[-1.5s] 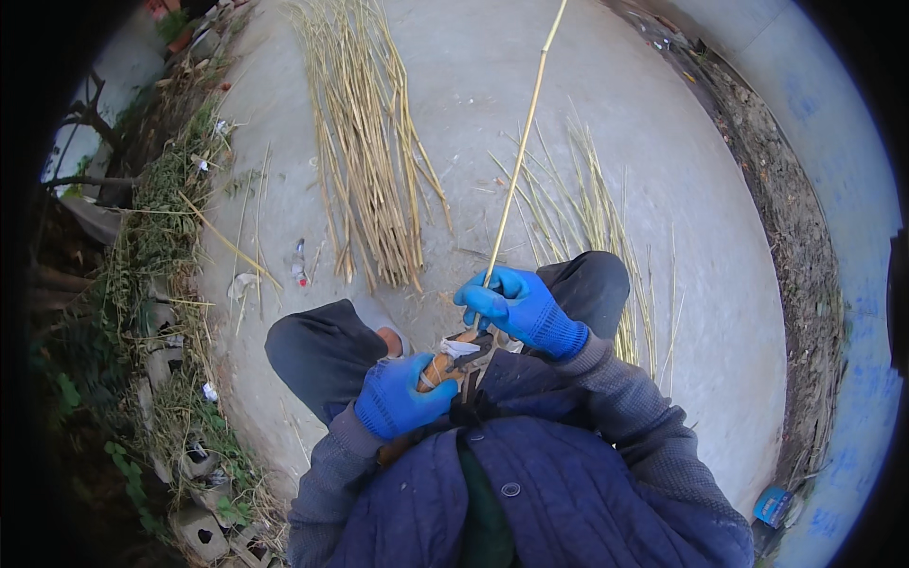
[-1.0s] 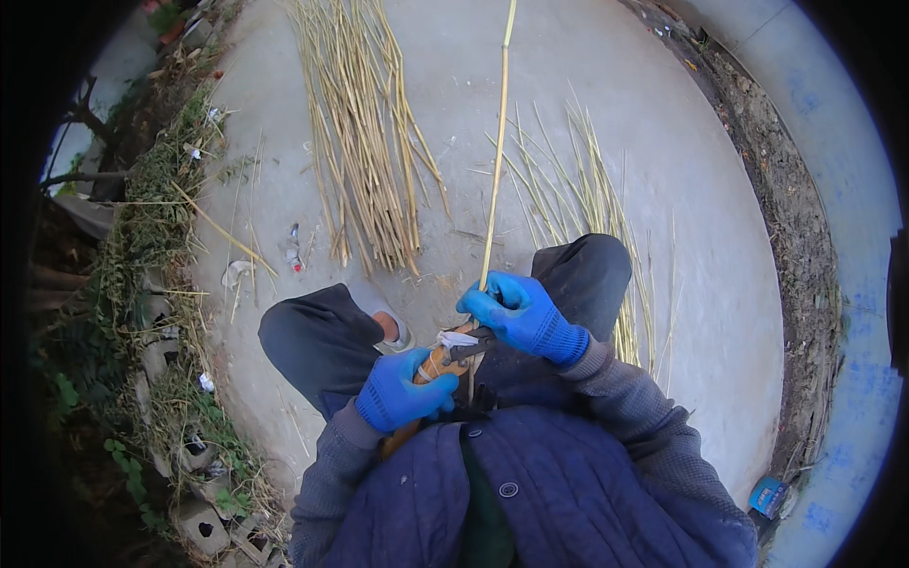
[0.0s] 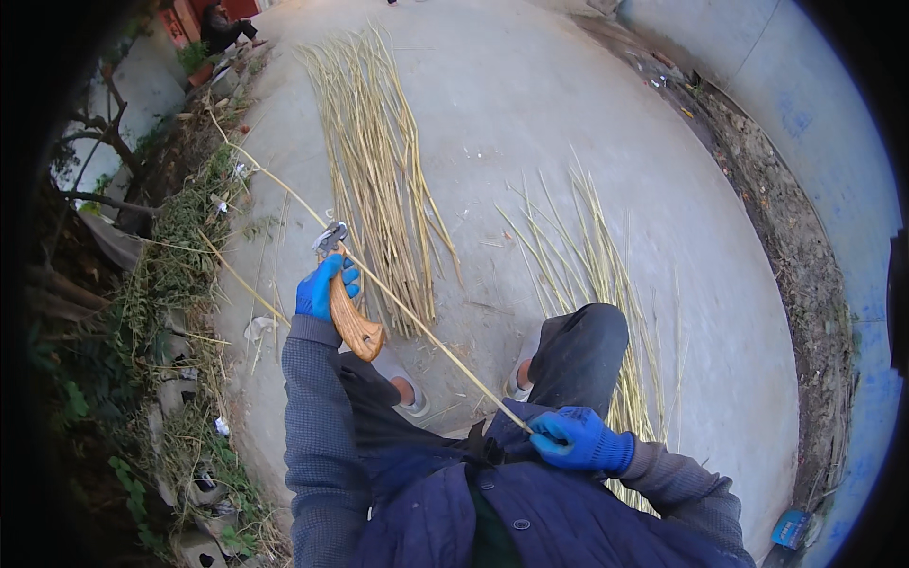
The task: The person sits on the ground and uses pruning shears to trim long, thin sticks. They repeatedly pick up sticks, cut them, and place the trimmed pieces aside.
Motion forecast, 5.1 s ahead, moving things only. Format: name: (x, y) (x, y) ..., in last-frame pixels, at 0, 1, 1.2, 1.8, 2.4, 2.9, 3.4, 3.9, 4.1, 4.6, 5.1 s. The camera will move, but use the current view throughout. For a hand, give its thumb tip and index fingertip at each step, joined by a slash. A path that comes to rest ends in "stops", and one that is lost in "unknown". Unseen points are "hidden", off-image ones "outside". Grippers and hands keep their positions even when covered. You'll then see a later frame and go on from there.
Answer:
wooden-handled pruning shears: (342, 295) (333, 296) (407, 322) (290, 285) (171, 312) (368, 313) (358, 316) (362, 295) (351, 297) stops
long thin stick: (375, 280) (390, 294) (427, 290) (407, 321) (524, 292) (687, 386) hidden hidden hidden hidden hidden
left hand: (337, 256)/(345, 257) (324, 261)/(331, 261) (403, 284)/(408, 283) (288, 245)/(299, 247) (167, 282)/(180, 277) (374, 279)/(381, 283) (370, 286)/(375, 290) (366, 264)/(375, 265) (350, 264)/(369, 267) (347, 271)/(368, 282) (346, 263)/(365, 269)
right hand: (536, 438)/(536, 429) (560, 423)/(548, 392) (472, 351)/(468, 335) (593, 440)/(584, 419) (661, 429)/(659, 414) (673, 406)/(672, 404) (706, 550)/(710, 547) (615, 283)/(617, 267) (481, 257)/(486, 249) (414, 275)/(417, 277) (469, 270)/(466, 277)

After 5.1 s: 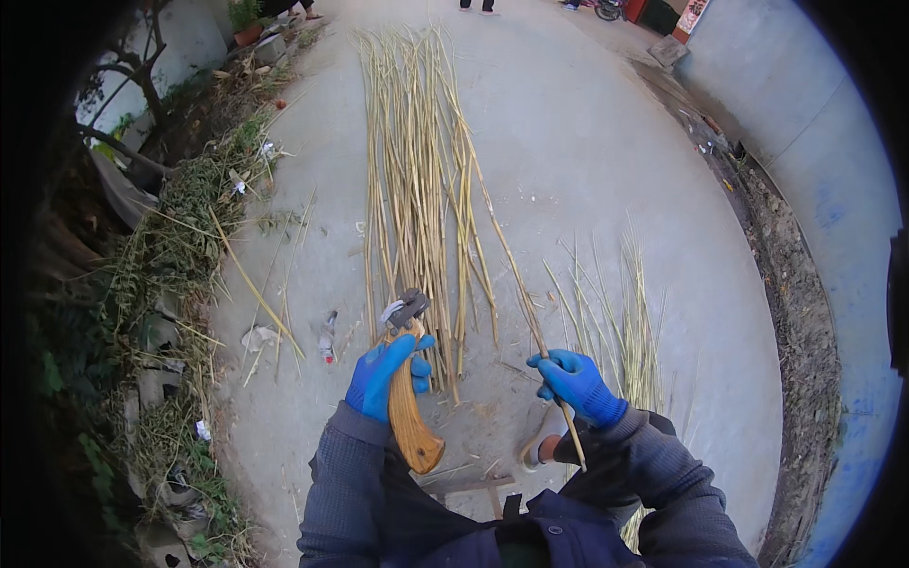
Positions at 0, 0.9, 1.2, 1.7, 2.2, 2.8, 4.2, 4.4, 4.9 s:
wooden-handled pruning shears: (403, 381) (404, 359) (402, 358) (399, 371) (411, 485) (447, 566) (446, 520) (473, 495) (508, 438)
long thin stick: (497, 227) (684, 324) (730, 281) (713, 282) (519, 307) (483, 318) (499, 350) (513, 344) (564, 329)
left hand: (407, 338)/(422, 340) (408, 321)/(416, 317) (407, 321)/(414, 317) (405, 333)/(410, 335) (427, 454)/(436, 446) (468, 557)/(467, 556) (467, 505)/(462, 500) (501, 472)/(494, 473) (533, 405)/(527, 402)
right hand: (542, 364)/(532, 366) (699, 546)/(703, 537) (699, 546)/(704, 537) (678, 483)/(677, 473) (544, 428)/(536, 430) (472, 387)/(453, 401) (495, 435)/(475, 425) (532, 472)/(518, 462) (563, 508)/(568, 502)

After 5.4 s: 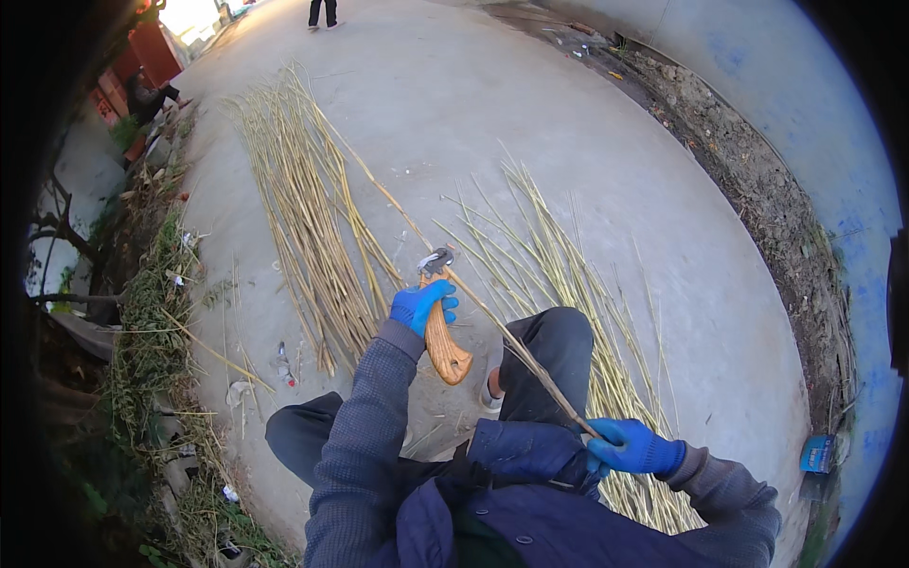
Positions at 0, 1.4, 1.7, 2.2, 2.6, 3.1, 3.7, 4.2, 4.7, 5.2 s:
wooden-handled pruning shears: (436, 318) (445, 358) (394, 314) (468, 370) (467, 346) (428, 330) (347, 291) (462, 368) (381, 293) (503, 396)
long thin stick: (423, 239) (423, 249) (435, 281) (442, 250) (470, 226) (436, 259) (410, 312) (444, 273) (449, 305) (494, 277)
left hand: (444, 284)/(445, 284) (455, 321)/(457, 320) (404, 278)/(408, 279) (477, 330)/(479, 332) (482, 312)/(483, 315) (445, 299)/(447, 300) (351, 257)/(358, 256) (469, 330)/(475, 331) (391, 244)/(397, 246) (515, 352)/(516, 354)
right hand: (587, 442)/(576, 430) (507, 369)/(500, 379) (597, 455)/(584, 457) (516, 357)/(502, 360) (556, 390)/(542, 395) (555, 433)/(553, 428) (612, 491)/(612, 483) (523, 393)/(515, 378) (598, 465)/(579, 474) (546, 384)/(536, 390)

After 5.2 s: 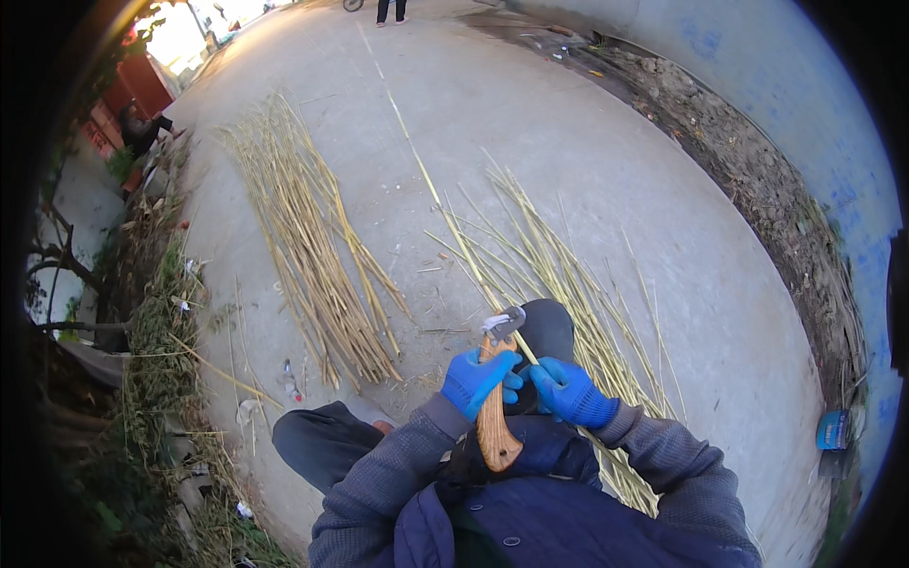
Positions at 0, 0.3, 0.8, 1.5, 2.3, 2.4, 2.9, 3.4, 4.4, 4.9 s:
wooden-handled pruning shears: (493, 390) (366, 288) (447, 336) (204, 297) (308, 346) (308, 347) (312, 353) (294, 374) (288, 371) (301, 359)
long thin stick: (476, 277) (446, 330) (483, 309) (529, 376) (662, 389) (663, 399) hidden hidden hidden hidden
long thin stick: hidden hidden hidden hidden hidden hidden (329, 227) (320, 226) (157, 221) (104, 298)
left hand: (500, 346)/(504, 349) (372, 254)/(379, 256) (452, 296)/(454, 296) (198, 271)/(201, 270) (301, 311)/(312, 310) (301, 313)/(312, 312) (305, 323)/(314, 324) (300, 367)/(307, 366) (281, 343)/(290, 343) (290, 331)/(297, 334)
right hand: (534, 376)/(526, 383) (582, 464)/(568, 466) (543, 384)/(534, 372) (647, 476)/(647, 471) (657, 406)/(661, 410) (656, 413)/(660, 416) (554, 296)/(561, 294) (404, 301)/(415, 292) (415, 320)/(403, 325) (470, 299)/(463, 332)

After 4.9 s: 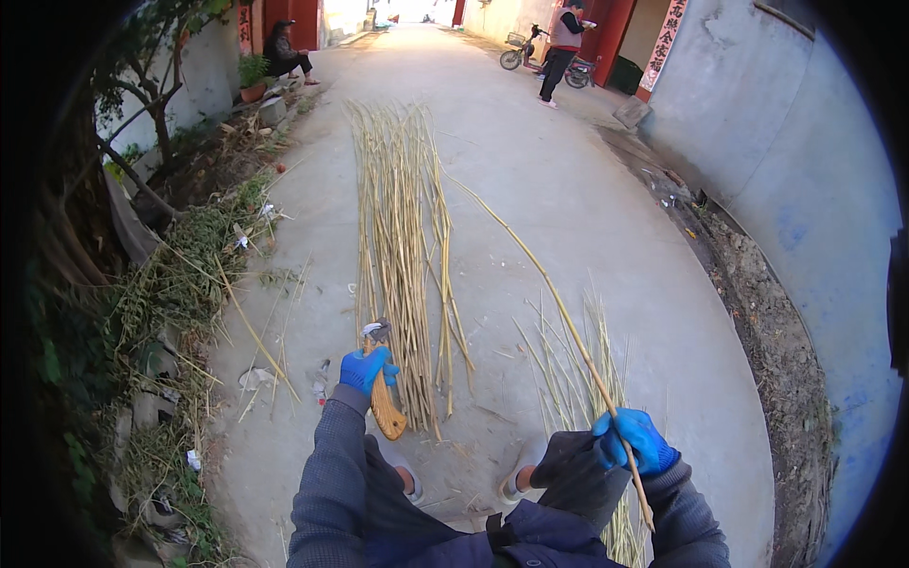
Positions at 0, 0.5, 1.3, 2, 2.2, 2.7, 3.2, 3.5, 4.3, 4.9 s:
wooden-handled pruning shears: (379, 381) (387, 400) (485, 520) (499, 536) (495, 529) (485, 503) (515, 515) (511, 521) (520, 398) (527, 401)
long thin stick: (552, 288) (743, 376) (616, 339) (623, 380) (616, 386) (607, 349) (670, 334) (661, 330) (627, 312) (681, 359)
left hand: (384, 350)/(386, 355) (396, 368)/(397, 372) (502, 531)/(493, 526) (513, 550)/(501, 537) (509, 543)/(502, 532) (506, 519)/(493, 509) (528, 528)/(520, 519) (526, 531)/(516, 524) (540, 361)/(533, 362) (549, 368)/(542, 370)
right hand: (622, 415)/(598, 437) (666, 461)/(644, 464) (580, 373)/(567, 367) (553, 440)/(546, 437) (536, 463)/(527, 458) (573, 380)/(551, 384) (636, 358)/(603, 352) (636, 336)/(607, 341) (556, 447)/(559, 437) (598, 480)/(588, 468)

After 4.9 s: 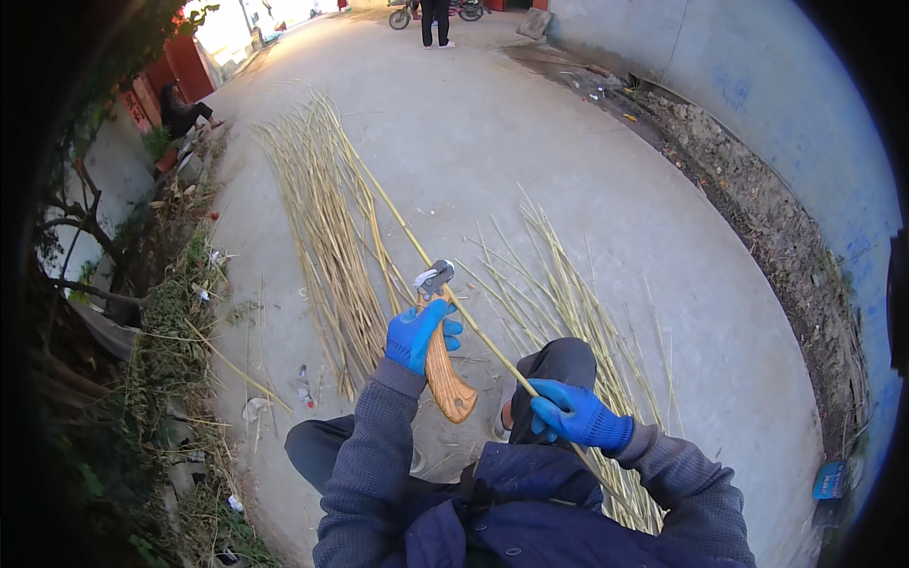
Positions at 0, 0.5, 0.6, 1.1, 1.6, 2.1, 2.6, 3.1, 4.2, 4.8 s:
wooden-handled pruning shears: (435, 342) (335, 317) (346, 324) (383, 353) (410, 365) (325, 359) (383, 381) (193, 393) (325, 379) (362, 372)
long thin stick: (423, 256) (401, 338) (413, 342) (425, 349) (449, 341) (435, 406) (445, 388) (492, 427) hidden hidden
left hand: (440, 303)/(445, 305) (334, 283)/(340, 283) (343, 289)/(350, 288) (376, 318)/(385, 318) (410, 326)/(418, 326) (319, 330)/(327, 330) (368, 349)/(376, 348) (178, 371)/(185, 369) (322, 347)/(333, 348) (382, 367)/(388, 362)
right hand: (538, 406)/(529, 394) (584, 490)/(576, 478) (584, 488)/(572, 472) (500, 422)/(491, 414) (516, 407)/(501, 402) (557, 466)/(542, 476) (512, 439)/(512, 433) (651, 461)/(652, 458) (721, 473)/(725, 470) (382, 338)/(378, 329)

